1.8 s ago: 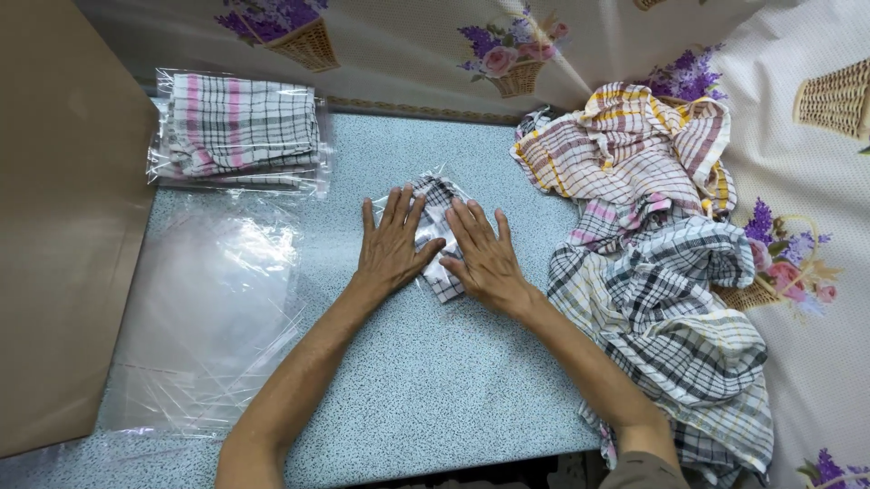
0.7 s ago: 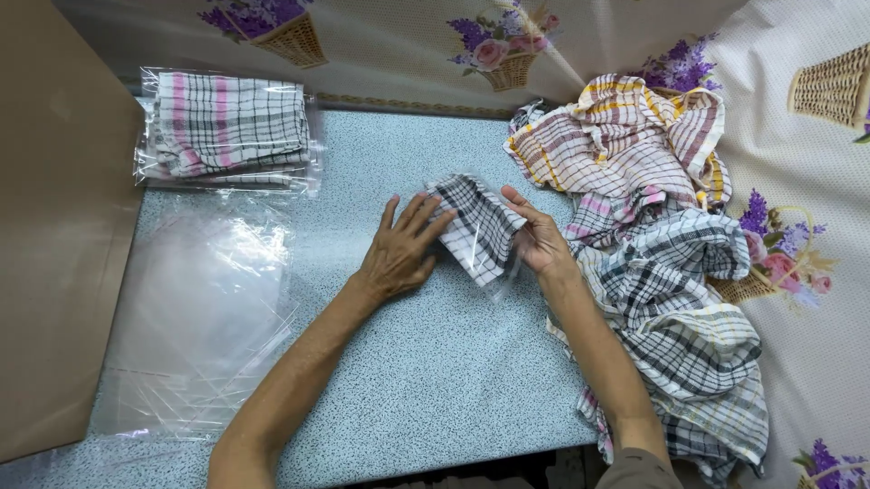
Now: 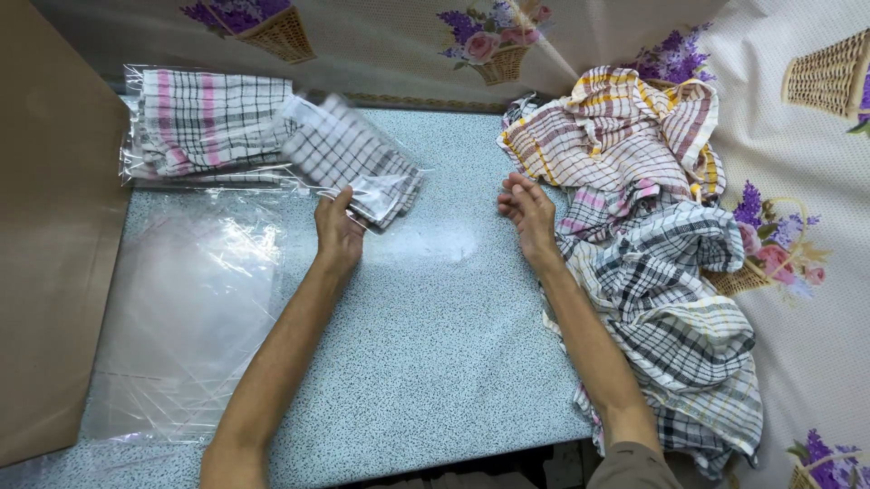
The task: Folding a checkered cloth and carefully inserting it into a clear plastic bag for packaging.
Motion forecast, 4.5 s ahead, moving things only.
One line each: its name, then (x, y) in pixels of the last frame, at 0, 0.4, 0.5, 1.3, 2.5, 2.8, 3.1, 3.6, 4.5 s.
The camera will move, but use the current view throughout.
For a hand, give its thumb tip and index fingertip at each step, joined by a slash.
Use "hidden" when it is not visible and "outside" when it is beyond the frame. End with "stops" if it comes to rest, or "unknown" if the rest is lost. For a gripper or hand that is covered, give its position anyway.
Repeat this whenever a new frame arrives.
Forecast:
checkered cloth in clear plastic bag: (351, 159) (377, 186) (378, 182) (207, 118) (214, 125) (214, 124) (215, 126) (205, 129) (207, 131)
left hand: (348, 194)/(344, 188) (364, 194)/(359, 189) (371, 188)/(363, 183) (227, 157)/(152, 167) (282, 120)/(250, 98) (281, 123)/(249, 101) (285, 128)/(258, 107) (280, 130)/(236, 111) (261, 145)/(244, 117)
right hand: (517, 188)/(512, 177) (506, 193)/(504, 180) (505, 194)/(504, 180) (502, 196)/(501, 182) (498, 198)/(494, 187) stops

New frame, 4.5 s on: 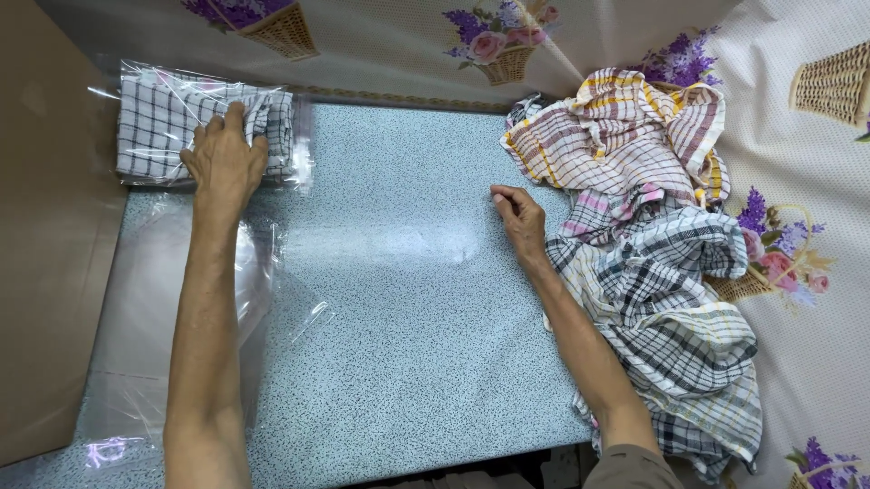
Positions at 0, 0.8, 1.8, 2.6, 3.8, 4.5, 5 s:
checkered cloth in clear plastic bag: (204, 126) (274, 139) (386, 207) (403, 244) (232, 127) (206, 118) (208, 121)
left hand: (259, 141)/(242, 112) (325, 198)/(340, 187) (385, 221)/(391, 202) (369, 237)/(347, 208) (255, 134)/(230, 117) (247, 170)/(249, 141) (275, 186)/(267, 142)

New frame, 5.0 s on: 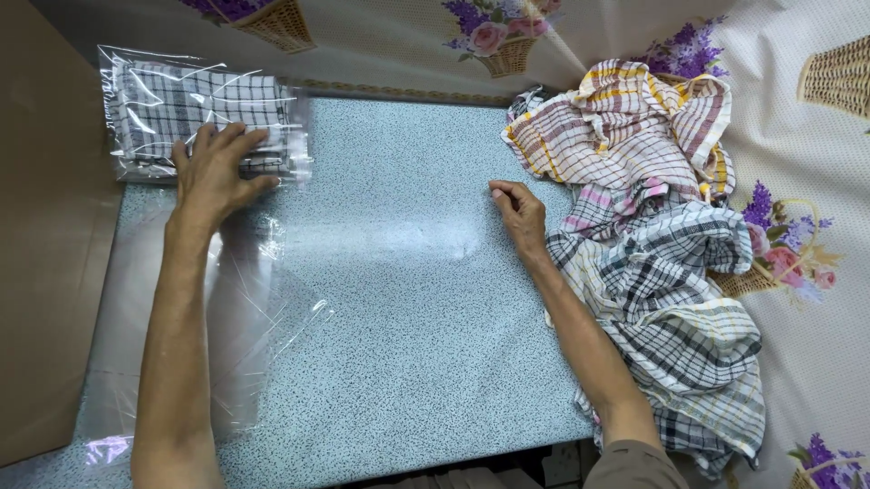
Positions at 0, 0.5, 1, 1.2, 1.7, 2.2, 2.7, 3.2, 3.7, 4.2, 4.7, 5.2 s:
left hand: (273, 182)/(265, 137) (237, 130)/(237, 127) (283, 173)/(266, 137) (289, 178)/(269, 133) (242, 122)/(252, 126) (238, 123)/(248, 134) (280, 177)/(279, 121) (242, 128)/(235, 122) (246, 126)/(233, 121) (245, 126)/(232, 119) (240, 121)/(229, 114) (257, 150)/(233, 110)
right hand: (497, 194)/(491, 186) (497, 193)/(491, 187) (497, 194)/(491, 186) (497, 193)/(490, 185) (497, 194)/(491, 186) (497, 194)/(491, 187) (497, 195)/(491, 187) (497, 194)/(491, 185) (485, 189)/(478, 182) (311, 167)/(276, 150) (297, 179)/(298, 175) (264, 139)/(265, 123)

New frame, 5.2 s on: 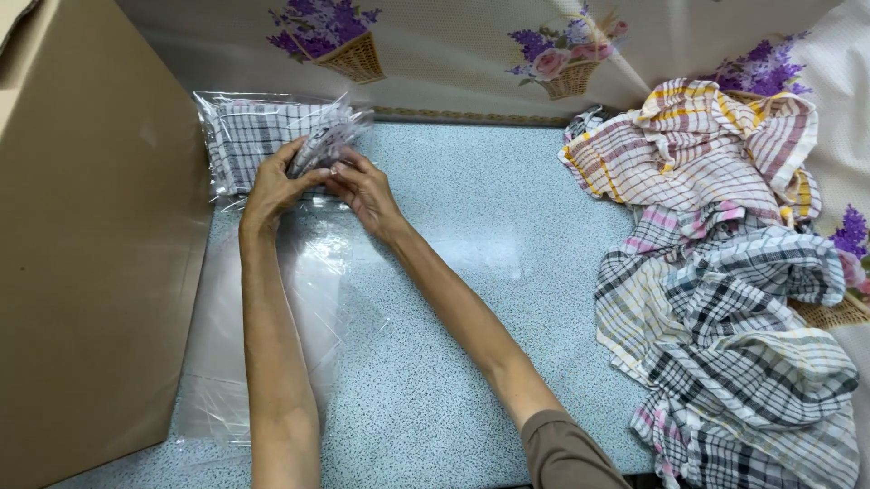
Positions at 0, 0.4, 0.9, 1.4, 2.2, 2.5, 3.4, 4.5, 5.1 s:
left hand: (331, 176)/(310, 139) (317, 154)/(311, 140) (338, 177)/(320, 144) (316, 154)/(310, 149) (325, 163)/(311, 145) (312, 150)/(308, 140) (328, 178)/(314, 145) (311, 150)/(313, 152) (305, 147)/(309, 151)
right hand: (337, 166)/(337, 150) (353, 159)/(365, 146) (354, 171)/(362, 150) (358, 178)/(370, 150) (333, 183)/(332, 161) (359, 158)/(380, 132) (330, 182)/(332, 168) (331, 189)/(329, 181) (339, 177)/(331, 149)

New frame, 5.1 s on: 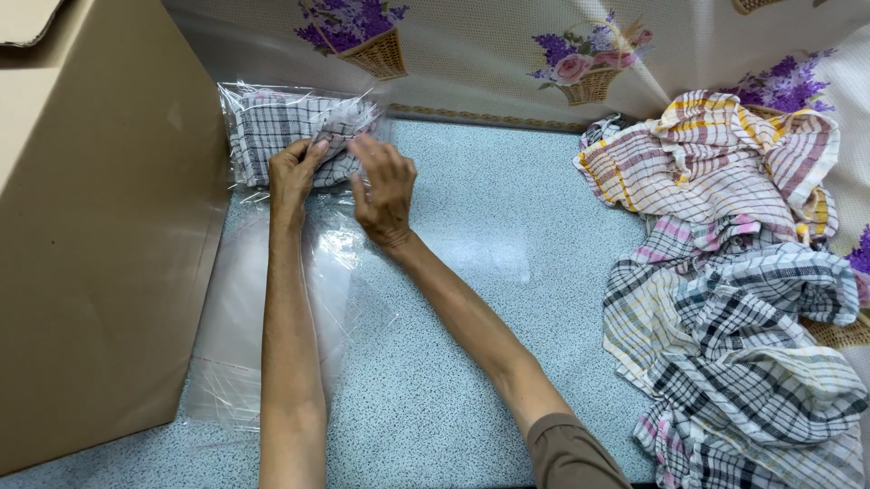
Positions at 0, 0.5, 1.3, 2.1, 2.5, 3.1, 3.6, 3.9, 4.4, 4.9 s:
left hand: (325, 140)/(329, 144) (328, 144)/(332, 148) (358, 166)/(341, 157) (355, 139)/(326, 114) (358, 141)/(330, 124) (354, 134)/(320, 113) (329, 127)/(320, 114) (322, 125)/(307, 118) (402, 161)/(391, 141) (400, 166)/(392, 145)
right hand: (357, 171)/(351, 142) (352, 169)/(354, 145) (394, 168)/(395, 143) (584, 231)/(595, 203) (589, 230)/(599, 204) (574, 234)/(583, 207) (583, 234)/(584, 215) (586, 236)/(588, 221) (651, 231)/(641, 224) (624, 280)/(620, 261)

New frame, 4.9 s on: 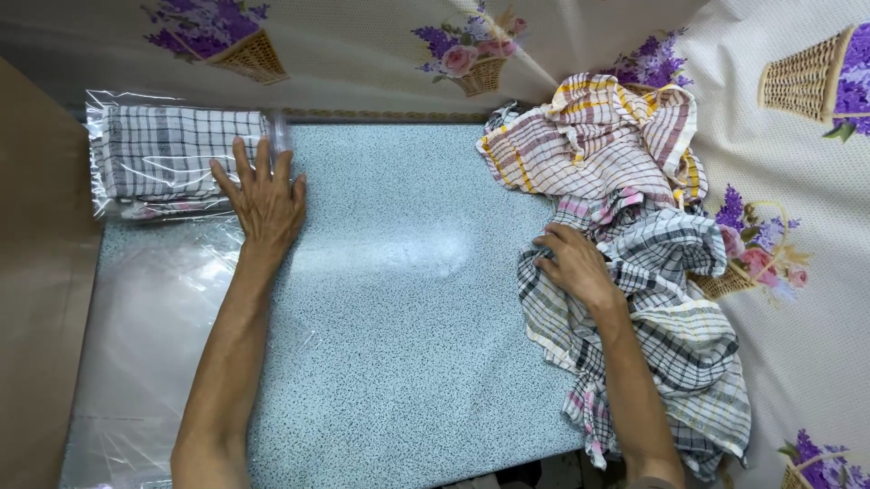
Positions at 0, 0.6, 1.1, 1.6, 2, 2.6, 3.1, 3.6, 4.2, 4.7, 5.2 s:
black and white checkered cloth: hidden hidden (570, 321) (469, 313) (469, 310) (446, 282) (446, 282) (454, 292) (438, 313) (424, 315) (421, 310)
white cloth with dark and pale yellow stripes: (682, 345) (682, 345) (626, 281) (376, 268) (382, 263) (762, 175) (681, 225) stops
pale blue checkered cloth: hidden hidden (531, 194) (521, 243) (478, 230) (478, 230) (478, 230) (450, 223) (464, 182) (668, 197) (570, 203)
left hand: (301, 174)/(287, 154) (298, 178)/(287, 156) (296, 179)/(284, 158) (301, 167)/(294, 161) (358, 208)/(353, 192) (354, 208)/(353, 194) (425, 312)/(436, 294) (420, 300)/(419, 301) (412, 302)/(411, 298) (416, 251)/(416, 252) (406, 263)/(403, 255)
right hand: (537, 264)/(533, 246) (634, 259)/(626, 239) (547, 130)/(538, 110) (435, 246)/(425, 222) (411, 247)/(416, 242) (801, 196)/(863, 215) (477, 206)/(471, 188) (477, 205)/(478, 206) (540, 181)/(541, 168) (763, 180)/(770, 171) (625, 188)/(607, 158)

